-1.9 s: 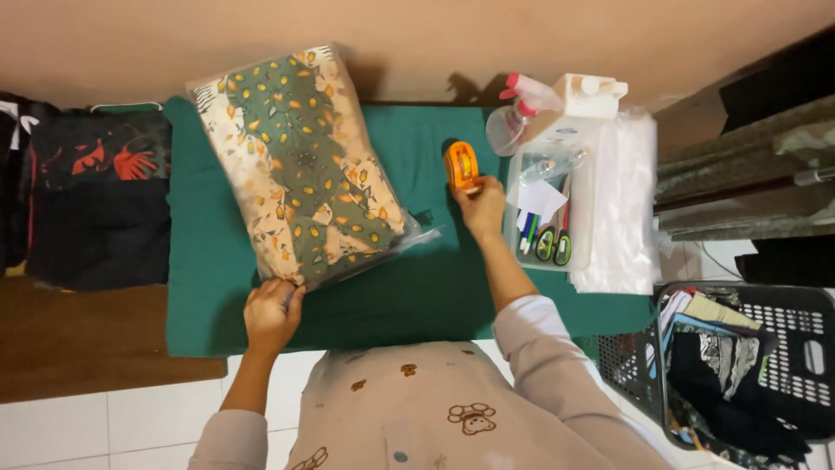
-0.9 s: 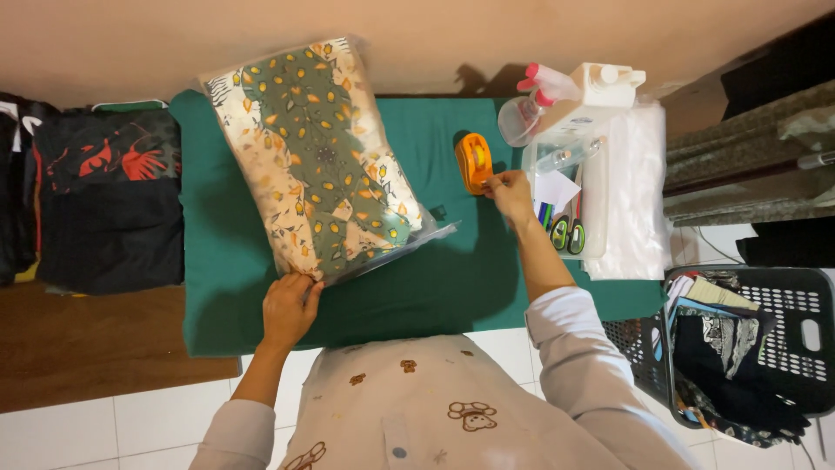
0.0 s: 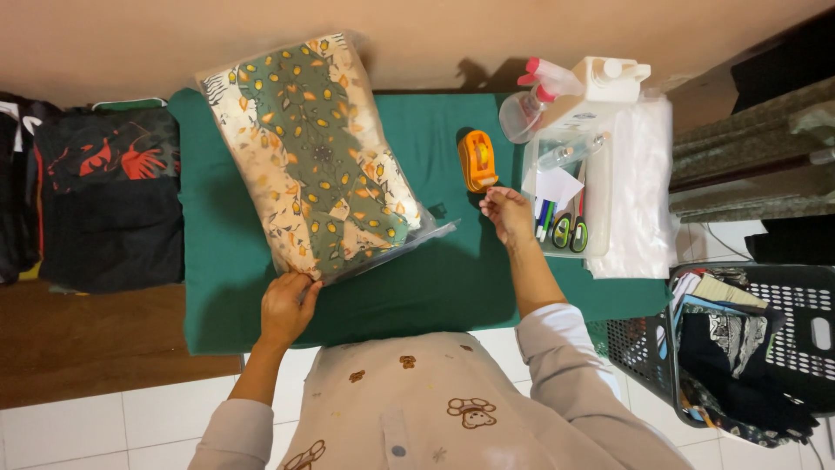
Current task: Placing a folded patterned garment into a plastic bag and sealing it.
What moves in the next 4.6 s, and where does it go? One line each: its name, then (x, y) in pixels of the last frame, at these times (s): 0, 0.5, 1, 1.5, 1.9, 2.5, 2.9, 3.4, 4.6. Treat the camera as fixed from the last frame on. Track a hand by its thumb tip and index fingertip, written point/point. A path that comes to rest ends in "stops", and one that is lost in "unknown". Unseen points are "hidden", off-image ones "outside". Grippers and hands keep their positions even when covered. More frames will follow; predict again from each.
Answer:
patterned garment in clear plastic bag: (316, 161) (315, 161) (316, 154) (313, 160) (312, 161) (308, 158) (300, 155) (301, 149) (305, 146)
metal ruler: (386, 255) (385, 255) (400, 245) (399, 251) (395, 252) (391, 253) (386, 249) (381, 240) (382, 239)
left hand: (320, 283)/(310, 285) (320, 285)/(311, 287) (341, 279)/(331, 283) (342, 288)/(330, 294) (339, 293)/(328, 295) (335, 292)/(324, 296) (328, 288)/(318, 290) (323, 278)/(313, 282) (322, 270)/(311, 277)
right hand: (492, 189)/(491, 190) (489, 196)/(487, 194) (435, 245)/(435, 244) (392, 256)/(392, 255) (388, 253)/(387, 255) (384, 255)/(395, 262) (380, 257)/(393, 264) (380, 250)/(402, 254) (481, 164)/(487, 167)

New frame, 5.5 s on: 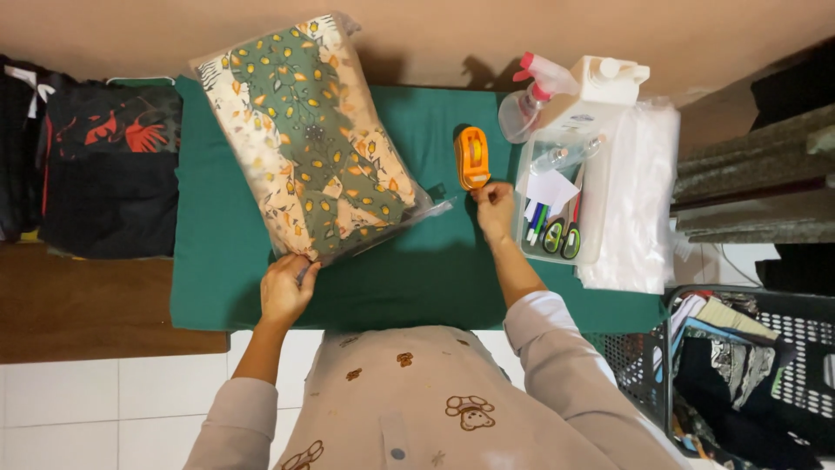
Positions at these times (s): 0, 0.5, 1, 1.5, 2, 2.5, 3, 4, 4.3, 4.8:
left hand: (317, 265)/(307, 269) (317, 262)/(309, 265) (325, 266)/(321, 265) (325, 265)/(320, 266) (326, 266)/(319, 269) (326, 265)/(319, 268) (329, 265)/(323, 266) (310, 280)/(305, 278) stops
right hand: (482, 187)/(487, 187) (433, 223)/(432, 228) (348, 259)/(346, 259) (347, 254)/(347, 255) (347, 255)/(346, 256) (344, 248)/(351, 255) (349, 250)/(357, 264) (482, 168)/(489, 171) (487, 172)/(491, 177) (486, 189)/(483, 191)

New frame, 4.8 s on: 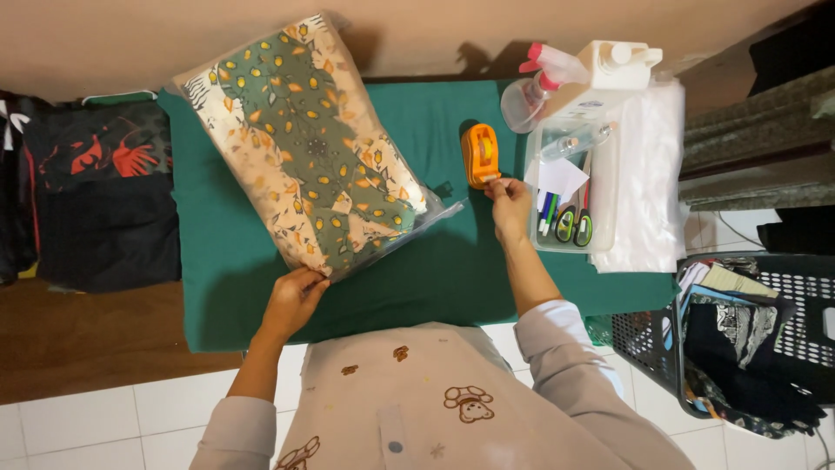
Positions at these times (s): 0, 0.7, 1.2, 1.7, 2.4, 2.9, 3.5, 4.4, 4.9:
metal ruler: (391, 244) (393, 248) (391, 247) (387, 248) (388, 250) (389, 249) (389, 251) (357, 262) (344, 269)
left hand: (327, 283)/(323, 280) (325, 283)/(322, 281) (323, 282)/(320, 281) (322, 284)/(319, 283) (323, 284)/(320, 283) (324, 284)/(321, 283) (324, 284)/(319, 283) (275, 285)/(270, 283) (256, 292)/(253, 290)
right hand: (495, 179)/(492, 181) (495, 189)/(494, 190) (416, 236)/(415, 237) (410, 235)/(409, 239) (412, 235)/(412, 235) (411, 231)/(415, 237) (409, 231)/(416, 246) (439, 237)/(443, 227) (429, 251)/(430, 246)

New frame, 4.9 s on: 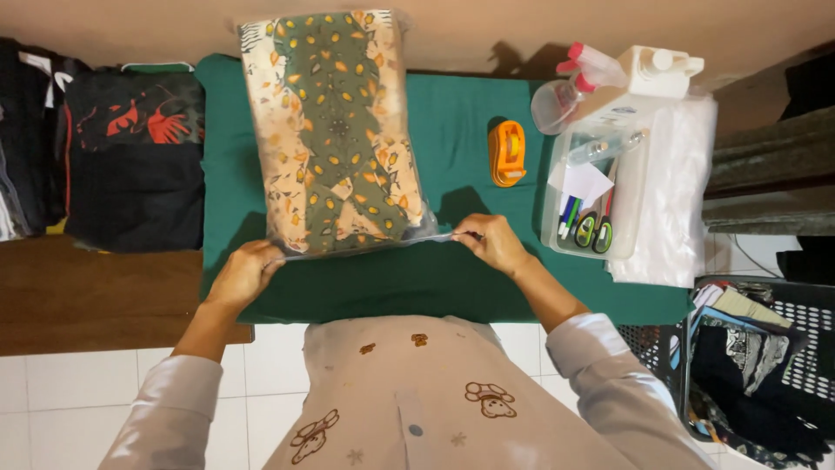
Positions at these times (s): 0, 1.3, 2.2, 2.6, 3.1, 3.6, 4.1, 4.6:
patterned garment in clear plastic bag: (334, 134) (341, 136) (337, 129) (346, 130) (334, 124) stops
metal ruler: (372, 247) (517, 242) (504, 233) stops
left hand: (282, 263)/(280, 261) (266, 258)/(270, 250) (264, 259)/(262, 253) (232, 239)/(225, 244) (413, 245)/(414, 234) (418, 245)/(415, 244) (418, 238)/(419, 231) (410, 256)/(430, 238)
right hand: (455, 238)/(456, 234) (580, 298)/(580, 290) (448, 259)/(451, 253) (448, 266)/(454, 226) (426, 257)/(427, 250) (410, 256)/(413, 246) (409, 249)/(409, 241) (400, 255)/(405, 243)

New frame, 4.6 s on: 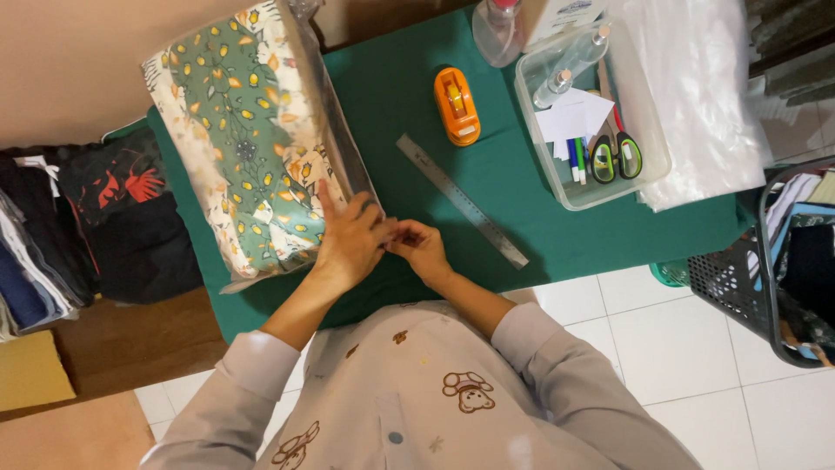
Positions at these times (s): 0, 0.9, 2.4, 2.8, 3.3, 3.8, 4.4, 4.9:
left hand: (382, 248)/(395, 225) (375, 241)/(373, 238) (377, 235)/(379, 216) (375, 233)/(376, 218) (368, 239)/(366, 237) (361, 237)/(366, 238) (367, 232)/(368, 231) (359, 234)/(360, 232)
right hand: (386, 244)/(387, 231) (383, 246)/(381, 238) (386, 234)/(393, 228) (377, 252)/(373, 235) (375, 247)/(373, 232) (372, 238)/(370, 236) stops

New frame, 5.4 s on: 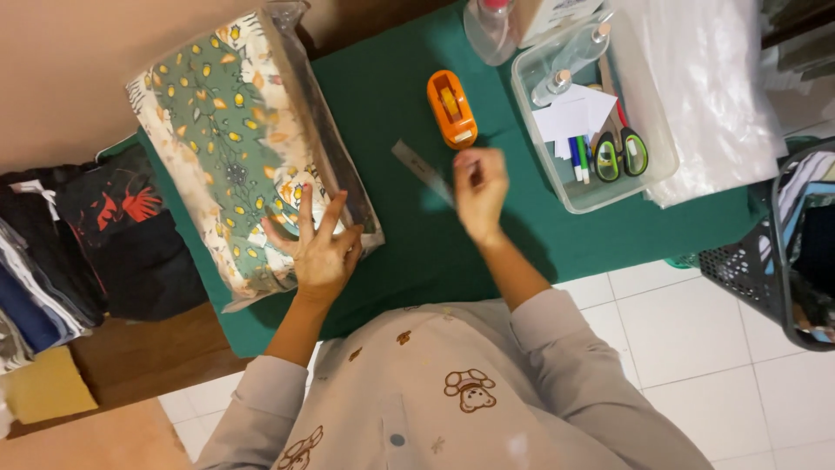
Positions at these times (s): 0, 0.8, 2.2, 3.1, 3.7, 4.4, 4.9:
patterned garment in clear plastic bag: (245, 157) (242, 165) (246, 165) (252, 165) (249, 155) (255, 151) (262, 153)
left hand: (356, 242)/(358, 240) (356, 245)/(360, 239) (358, 244)/(360, 237) (359, 240)/(361, 232) (358, 239)/(360, 226) (353, 236)/(358, 226) (368, 240)/(365, 218)
right hand: (460, 159)/(459, 160) (466, 122)/(468, 124) (461, 166)/(460, 168) (374, 238)/(374, 232) (367, 232)/(376, 213) (369, 198)/(370, 185) (373, 180)/(370, 173)

